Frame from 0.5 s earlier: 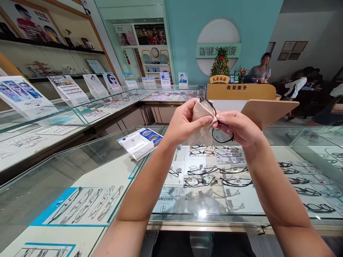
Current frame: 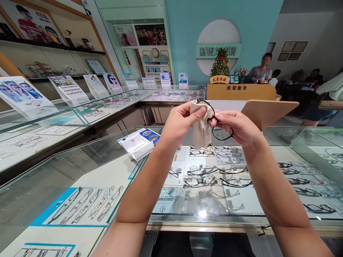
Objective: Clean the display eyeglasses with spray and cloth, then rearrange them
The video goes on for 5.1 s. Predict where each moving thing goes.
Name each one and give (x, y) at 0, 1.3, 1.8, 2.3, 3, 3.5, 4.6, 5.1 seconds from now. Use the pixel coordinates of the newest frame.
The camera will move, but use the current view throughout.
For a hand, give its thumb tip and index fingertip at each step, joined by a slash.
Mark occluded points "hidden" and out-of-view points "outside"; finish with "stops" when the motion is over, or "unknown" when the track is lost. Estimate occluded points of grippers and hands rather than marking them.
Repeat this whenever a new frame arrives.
black-framed eyeglasses: (215, 121) (209, 122) (215, 113) (218, 117) (212, 96) (209, 91) (204, 89) (203, 90)
beige cleaning cloth: (200, 124) (200, 126) (174, 111) (189, 114) (170, 108) (169, 108) (166, 107) (166, 107)
left hand: (208, 109)/(205, 112) (199, 99)/(201, 109) (187, 98)/(179, 114) (213, 127)/(209, 94) (204, 114)/(181, 80) (204, 110)/(178, 83) (197, 110)/(177, 78) (197, 106)/(177, 79)
right hand: (213, 114)/(211, 126) (206, 117)/(204, 129) (219, 109)/(214, 121) (218, 112)/(217, 126) (239, 107)/(238, 87) (227, 108)/(239, 84) (224, 106)/(228, 87) (223, 107)/(225, 89)

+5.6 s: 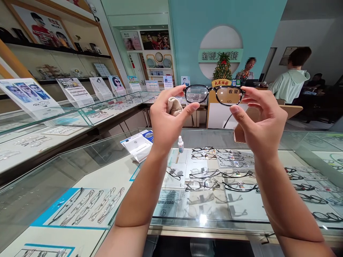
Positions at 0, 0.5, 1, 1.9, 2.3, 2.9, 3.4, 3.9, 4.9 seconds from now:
black-framed eyeglasses: (213, 94) (212, 95) (210, 94) (209, 95) (212, 96) (215, 99) (216, 99) (217, 99) (226, 106)
beige cleaning cloth: (174, 106) (178, 108) (180, 113) (177, 109) (178, 111) (180, 115) (181, 115) (179, 115) (198, 142)
left hand: (200, 109)/(187, 87) (202, 111)/(188, 86) (204, 107)/(181, 85) (202, 106)/(181, 85) (204, 109)/(183, 86) (206, 111)/(183, 87) (208, 112)/(184, 86) (210, 112)/(185, 82) (209, 102)/(215, 110)
right hand: (233, 107)/(239, 88) (229, 116)/(243, 87) (226, 112)/(235, 87) (240, 108)/(241, 89) (247, 100)/(241, 95) (250, 97)/(245, 96) (252, 97)/(244, 96) (249, 97)/(247, 99) (221, 117)/(220, 114)

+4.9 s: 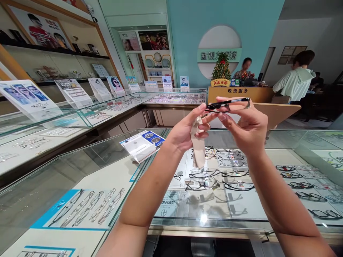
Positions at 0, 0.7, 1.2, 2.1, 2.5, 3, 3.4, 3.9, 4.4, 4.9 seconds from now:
black-framed eyeglasses: (224, 106) (206, 118) (204, 161) (204, 173) (204, 164) stops
beige cleaning cloth: (198, 141) (178, 127) (181, 116) (177, 118) (176, 117) (184, 142) (185, 141) (189, 126) (183, 134) (179, 146)
brown eyeglasses with thin metal arms: (204, 155) (204, 155) (204, 155) (204, 155) (204, 155) (198, 155) (199, 153) (205, 128) (205, 128) (197, 142)
left hand: (208, 102)/(214, 110) (199, 114)/(194, 119) (197, 114)/(189, 123) (191, 123)/(183, 128) (192, 121)/(183, 126) (193, 153)/(187, 150) (190, 153)/(191, 155) (200, 134)/(196, 137) (203, 125)/(198, 134) (204, 132)/(194, 136)
right hand: (220, 117)/(219, 114) (213, 127)/(209, 130) (207, 160)/(204, 161) (211, 162)/(209, 167) (212, 158)/(209, 161) (208, 157)/(208, 158) (206, 157)/(209, 159) (209, 125)/(202, 125) (212, 127)/(202, 125) (205, 137)/(200, 136)

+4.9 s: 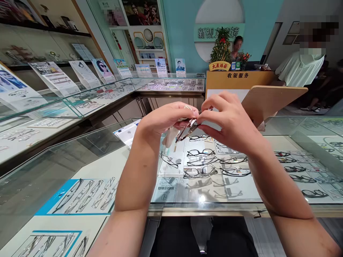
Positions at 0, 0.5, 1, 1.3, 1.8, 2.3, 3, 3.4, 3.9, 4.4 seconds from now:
beige cleaning cloth: (171, 134) (169, 125) (170, 97) (190, 109) (195, 106) (188, 102) (162, 129) (164, 128) (166, 127) (186, 122)
brown eyeglasses with thin metal arms: (189, 128) (200, 125) (208, 113) (216, 97) (223, 97) (237, 83) (247, 74) (245, 73) (241, 76) (228, 82)
small white spray bottle: (176, 134) (176, 134) (176, 134) (176, 134) (176, 134) (176, 134) (176, 134) (176, 134) (174, 107) (175, 87)
left hand: (200, 118)/(189, 123) (189, 104)/(183, 111) (181, 91)/(180, 102) (202, 111)/(205, 109) (207, 106)/(212, 93) (203, 97)/(199, 94) (170, 107)/(178, 105) (180, 138)/(179, 131) (181, 109)/(181, 114) (185, 88)/(181, 86)
right hand: (201, 124)/(195, 123) (209, 126)/(211, 129) (211, 116)/(214, 118) (216, 99)/(221, 105) (224, 96)/(224, 102) (238, 81)/(227, 91) (253, 74)/(244, 82) (249, 75)/(246, 78) (248, 74)/(236, 79) (232, 82)/(229, 89)

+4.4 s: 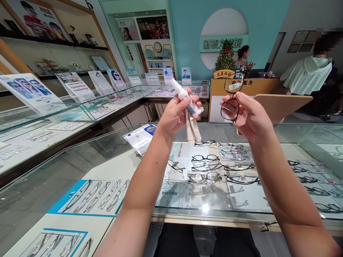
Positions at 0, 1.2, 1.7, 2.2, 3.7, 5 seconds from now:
beige cleaning cloth: (192, 128) hidden hidden (184, 134) (175, 123) (211, 130)
brown eyeglasses with thin metal arms: (232, 96) (210, 117) (220, 105) (223, 103) stops
small white spray bottle: (185, 99) (196, 103) (209, 114) (194, 115) (188, 136) (188, 136)
left hand: (192, 98)/(189, 95) (198, 98)/(195, 121) (217, 111)/(201, 129) (196, 119)/(193, 120) (177, 103)/(176, 102) (223, 110)/(208, 107)
right hand: (236, 92)/(233, 99) (210, 116)/(211, 121) (219, 102)/(217, 109) (225, 99)/(223, 105) stops

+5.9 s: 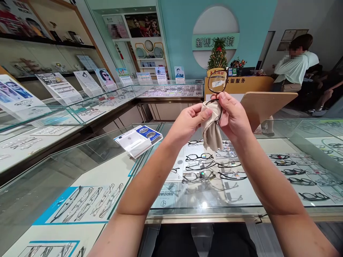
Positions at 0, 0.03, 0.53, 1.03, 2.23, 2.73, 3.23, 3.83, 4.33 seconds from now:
beige cleaning cloth: (212, 128) (212, 128) (206, 130) (205, 121) (193, 118) (193, 117) (194, 120) (192, 121) (191, 124)
brown eyeglasses with thin metal arms: (216, 96) (216, 96) (209, 96) (213, 95) (206, 112) (205, 113) (205, 115) (203, 116) (202, 120)
left hand: (217, 111)/(214, 113) (218, 113)/(215, 112) (220, 112)/(212, 114) (218, 116)/(214, 105) (188, 89)/(200, 96) (203, 105)/(199, 100) (198, 98)/(198, 106) (196, 94)/(194, 108) (197, 96)/(193, 111)
right hand: (219, 92)/(217, 99) (220, 91)/(218, 98) (213, 96)/(215, 105) (215, 94)/(213, 100) (207, 112)/(209, 116) (206, 110)/(209, 116) (206, 111)/(210, 119) (202, 113)/(204, 120) (198, 118)/(200, 124)

